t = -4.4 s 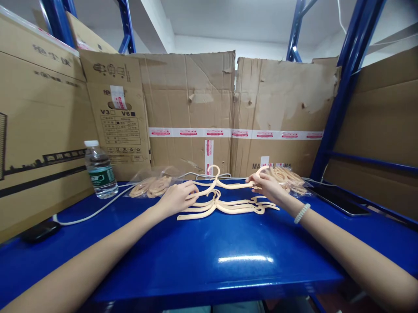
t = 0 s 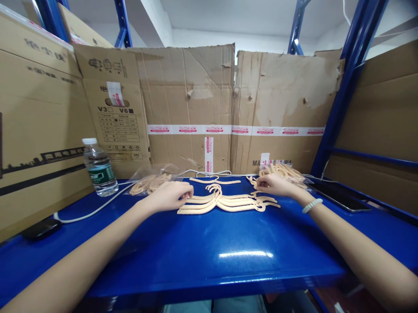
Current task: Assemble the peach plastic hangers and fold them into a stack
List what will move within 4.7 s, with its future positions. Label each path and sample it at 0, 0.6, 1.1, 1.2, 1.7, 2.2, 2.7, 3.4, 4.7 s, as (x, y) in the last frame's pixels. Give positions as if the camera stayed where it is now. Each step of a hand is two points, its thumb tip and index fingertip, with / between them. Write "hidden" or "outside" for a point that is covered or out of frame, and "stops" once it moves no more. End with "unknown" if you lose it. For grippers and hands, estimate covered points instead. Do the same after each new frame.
peach plastic hanger: (226, 183) (226, 183) (226, 183) (226, 183) (226, 183) (226, 183) (226, 183) (226, 183) (222, 171)
peach hanger end piece: hidden hidden hidden hidden hidden hidden hidden (261, 182) (261, 173)
left hand: (186, 196)/(189, 199) (186, 194)/(189, 199) (189, 194)/(190, 200) (188, 194)/(189, 201) (187, 195)/(187, 202) (189, 194)/(190, 199) (190, 194)/(186, 200) (188, 191)/(184, 197) (201, 176)/(199, 175)
right hand: (258, 189)/(261, 191) (258, 181)/(260, 184) (258, 180)/(259, 182) (259, 179)/(260, 181) (261, 177)/(261, 180) (263, 180)/(262, 182) (264, 186)/(261, 186) (265, 187)/(259, 187) (264, 164)/(264, 164)

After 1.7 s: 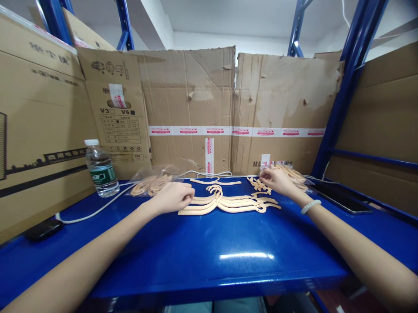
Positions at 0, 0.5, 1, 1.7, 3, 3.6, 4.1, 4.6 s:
peach plastic hanger: (227, 184) (227, 184) (227, 184) (227, 184) (223, 172) (228, 191) stops
peach hanger end piece: hidden hidden hidden (262, 183) (261, 174) (249, 171) (256, 174) (253, 182)
left hand: (188, 196)/(187, 202) (189, 194)/(190, 200) (190, 195)/(186, 200) (189, 191)/(185, 198) (202, 177)/(200, 176) (197, 193)/(204, 190) stops
right hand: (261, 178)/(261, 181) (263, 181)/(263, 183) (265, 187)/(261, 187) (266, 187)/(260, 188) (264, 165)/(264, 165) (249, 178)/(252, 171) (246, 187)/(250, 186) (244, 191)/(248, 191)

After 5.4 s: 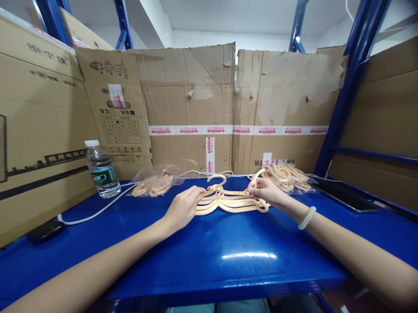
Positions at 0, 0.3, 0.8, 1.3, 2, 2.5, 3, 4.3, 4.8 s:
peach plastic hanger: (232, 210) (232, 210) (232, 210) (232, 210) (232, 210) (227, 209) (228, 203) (231, 203) (232, 203)
peach plastic hanger: (231, 192) (230, 190) (224, 180) (231, 210) (233, 214) (228, 213) (228, 207) stops
peach hanger end piece: (256, 177) (258, 176) (258, 173) (264, 202) (268, 210) hidden hidden (266, 207) (265, 207)
bunch of peach hanger end pieces: (260, 183) (260, 183) (260, 183) (260, 183) (260, 183) (260, 183) (260, 183) (239, 179) (239, 181)
left hand: (200, 196)/(207, 194) (201, 196)/(207, 192) (198, 190)/(200, 188) (198, 210)/(197, 209) (198, 211)/(197, 212) (209, 215)/(209, 200) (212, 210)/(211, 195) stops
right hand: (245, 191)/(250, 189) (244, 189)/(250, 187) (259, 169)/(255, 171) (268, 199)/(267, 197) (273, 210)/(273, 204) (232, 214)/(229, 197) (231, 207)/(229, 194) (244, 179)/(241, 181) (242, 182)/(234, 179)

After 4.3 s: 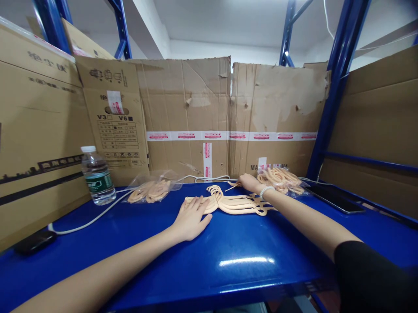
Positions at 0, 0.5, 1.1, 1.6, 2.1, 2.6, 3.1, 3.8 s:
peach plastic hanger: (229, 208) (229, 208) (227, 203) (226, 200) stops
peach plastic hanger: (230, 212) (229, 212) (228, 207) (227, 203) stops
peach plastic hanger: (229, 204) (229, 204) (228, 200) (227, 197) stops
peach plastic hanger: (229, 201) (229, 201) (228, 197) (226, 194) stops
peach plastic hanger: (229, 197) (229, 197) (228, 194) (226, 191) stops
right hand: (241, 184)/(238, 186) (239, 186)/(232, 184) (240, 183)/(236, 183) (227, 204)/(229, 191) (228, 200)/(229, 189) (228, 200)/(229, 189) (228, 199)/(229, 190) (234, 194)/(234, 193)

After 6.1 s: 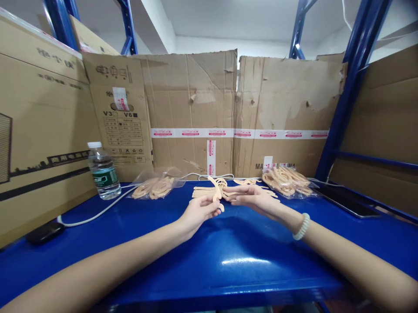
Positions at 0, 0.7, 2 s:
peach plastic hanger: (232, 201) (231, 200) (228, 187)
peach hanger end piece: (217, 192) (185, 191) (187, 191)
left hand: (225, 203)/(221, 203) (203, 194)/(199, 195) (195, 196)/(189, 195)
right hand: (235, 200)/(224, 191) (238, 203)/(236, 201) (240, 191)/(238, 193)

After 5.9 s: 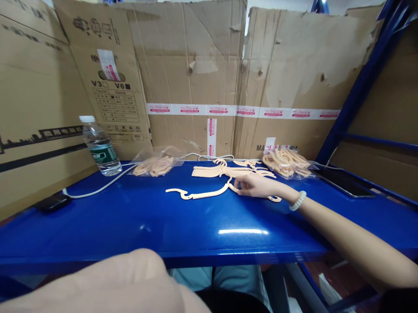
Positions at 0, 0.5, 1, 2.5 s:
peach hanger end piece: (181, 193) (177, 192) (172, 192) (172, 190)
peach hanger end piece: hidden hidden (254, 163) (205, 174)
right hand: (240, 193)/(238, 191) (239, 186)/(237, 186) (251, 168)/(250, 168) (229, 185)/(217, 184)

